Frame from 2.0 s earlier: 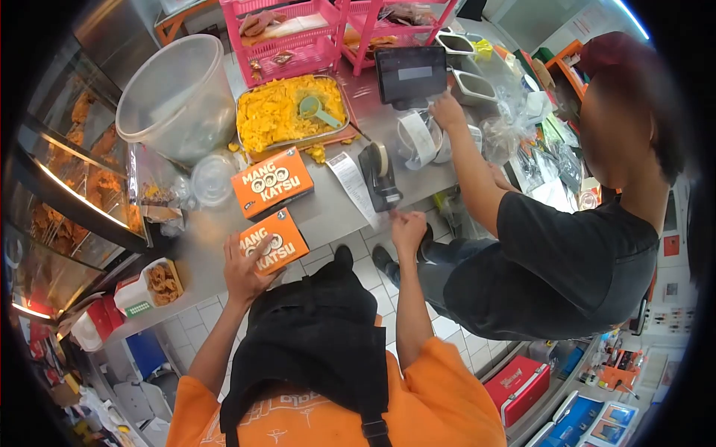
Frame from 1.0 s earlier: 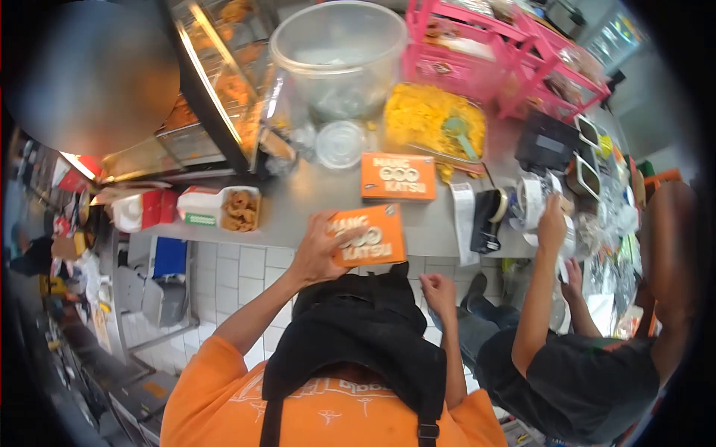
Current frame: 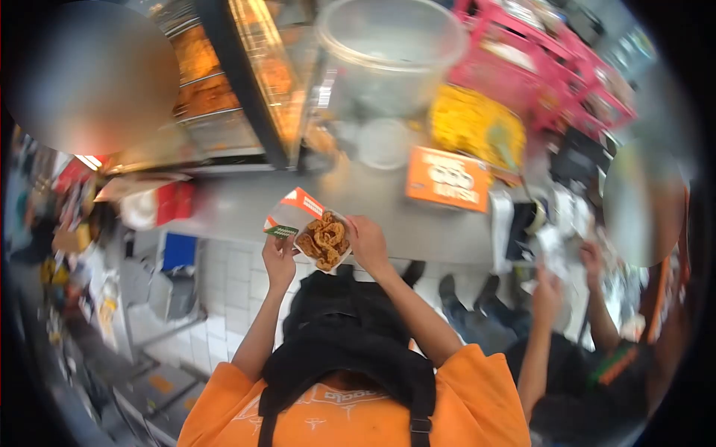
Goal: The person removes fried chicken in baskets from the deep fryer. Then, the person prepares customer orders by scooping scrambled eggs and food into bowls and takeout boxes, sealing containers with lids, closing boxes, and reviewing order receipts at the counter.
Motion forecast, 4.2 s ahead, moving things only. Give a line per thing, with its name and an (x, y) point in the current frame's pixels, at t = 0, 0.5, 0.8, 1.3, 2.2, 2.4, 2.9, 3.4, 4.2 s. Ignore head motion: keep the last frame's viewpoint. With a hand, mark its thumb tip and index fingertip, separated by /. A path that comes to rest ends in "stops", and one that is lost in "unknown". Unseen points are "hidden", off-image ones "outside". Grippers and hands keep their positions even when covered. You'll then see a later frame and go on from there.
small white snack box: (317, 235) (382, 237) (390, 241) (397, 231) (391, 233) (389, 232) (405, 230) (424, 240) (428, 238)
left hand: (293, 234)/(286, 223) (362, 209)/(358, 199) (360, 221)/(355, 217) (367, 226)/(381, 236) (383, 239)/(366, 239) (378, 234)/(369, 237) (407, 244)/(411, 217) (415, 264)/(421, 222) (421, 263)/(425, 222)
right hand: (350, 221)/(350, 213) (398, 213)/(417, 200) (419, 231)/(424, 215) (426, 245)/(427, 238) (380, 268)/(416, 215) (379, 268)/(414, 212) (401, 254)/(424, 212) (503, 248)/(510, 244) (538, 262)/(531, 263)

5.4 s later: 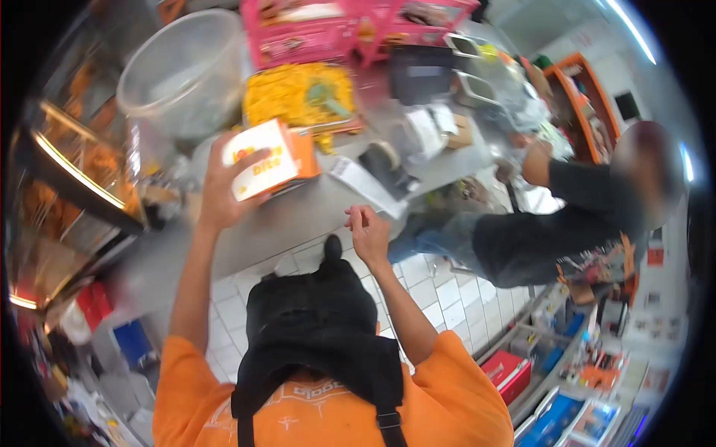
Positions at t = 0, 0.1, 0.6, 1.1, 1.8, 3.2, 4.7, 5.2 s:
orange Mang Katsu box: (298, 154) (298, 154) (289, 154) (288, 161) (282, 165) (295, 160) (302, 158) (306, 163)
orange Mang Katsu box: (293, 183) (294, 180) (300, 160) (317, 157) (317, 157) (317, 157) hidden (265, 208)
small white snack box: (258, 161) (266, 156) (258, 161) (264, 165) (261, 169) (264, 168) (271, 163) (276, 168)
long order receipt: (366, 186) (366, 186) (366, 186) (366, 186) (366, 186) (366, 186) (260, 222) (285, 213)
order receipt slip: (443, 118) (443, 118) (443, 118) (443, 118) (468, 135) hidden hidden hidden
lidded bowl with receipt on top: (422, 134) (422, 134) (422, 134) (422, 134) (422, 134) (456, 123) (453, 130) (453, 130)
left hand: (271, 200)/(265, 160) (272, 190)/(266, 149) (237, 161)/(241, 159) (241, 170)/(243, 170) (236, 176)/(238, 178) (243, 168)/(248, 173) (278, 198)/(261, 136) (264, 173)/(258, 164)
right hand: (346, 213)/(346, 217) (377, 198)/(371, 202) (298, 155)/(315, 147) (464, 144)/(463, 117) (467, 149)/(470, 155) (434, 111)/(451, 90) (332, 135)/(339, 125) (301, 171)/(312, 153)

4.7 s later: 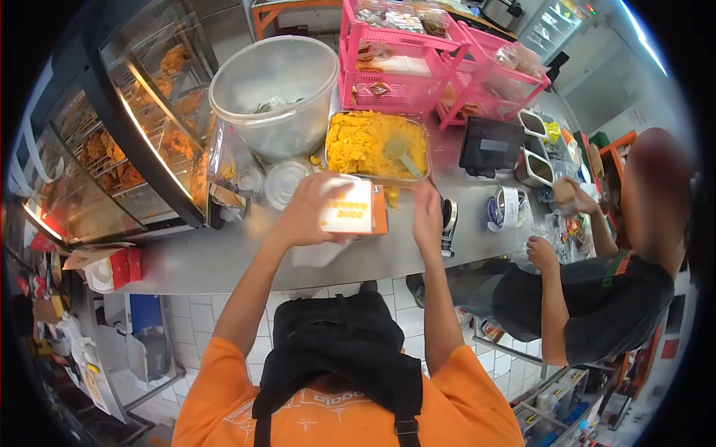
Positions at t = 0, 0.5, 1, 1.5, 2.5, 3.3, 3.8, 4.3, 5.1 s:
orange Mang Katsu box: (375, 209) (373, 212) (512, 187) (487, 214) hidden (488, 212) stops
orange Mang Katsu box: hidden (326, 243) (493, 204) hidden hidden (470, 206) stops
small white snack box: (346, 206) (346, 210) (512, 225) (505, 206) hidden (503, 207) stops
long order receipt: (317, 253) (341, 250) (459, 225) (470, 224) hidden (471, 218) stops
black tape dispenser: (446, 226) (444, 233) (444, 233) (444, 233) (444, 233) (444, 233) (444, 233) (442, 226) (426, 234)
red chicken and rice box: (103, 272) (103, 272) (103, 272) (103, 272) (130, 273) (207, 262) stops
red chicken and rice box: (134, 264) (134, 264) (134, 264) (134, 264) (139, 256) (237, 246) stops
long order receipt: hidden hidden hidden hidden (136, 284) (187, 264) (407, 246) (406, 235) (401, 235)
left hand: (346, 240)/(345, 180) (337, 212)/(330, 200) (528, 214)/(511, 171) (461, 207)/(455, 184) (118, 288)/(127, 274) (181, 300)/(185, 290) (396, 213)/(389, 203) (403, 257)/(392, 217) (189, 284)/(181, 284)
right hand: (405, 194)/(411, 185) (370, 220)/(381, 204) (521, 247)/(514, 236) (477, 267)/(487, 258) (163, 276)/(169, 259) (220, 273)/(223, 262) (404, 266)/(404, 276) (430, 243)/(461, 237) (330, 291)/(333, 281)

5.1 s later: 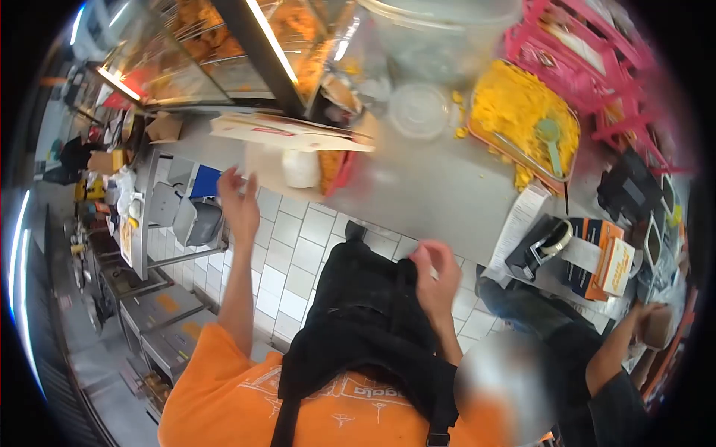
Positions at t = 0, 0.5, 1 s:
red chicken and rice box: (293, 162) (245, 189) (208, 205)
red chicken and rice box: (345, 165) (345, 165) (318, 154)
left hand: (258, 176)/(250, 172) (207, 167)/(211, 160) (168, 196)/(171, 192)
right hand: (416, 251)/(425, 241) (282, 195)/(290, 185) (317, 152)/(330, 153)

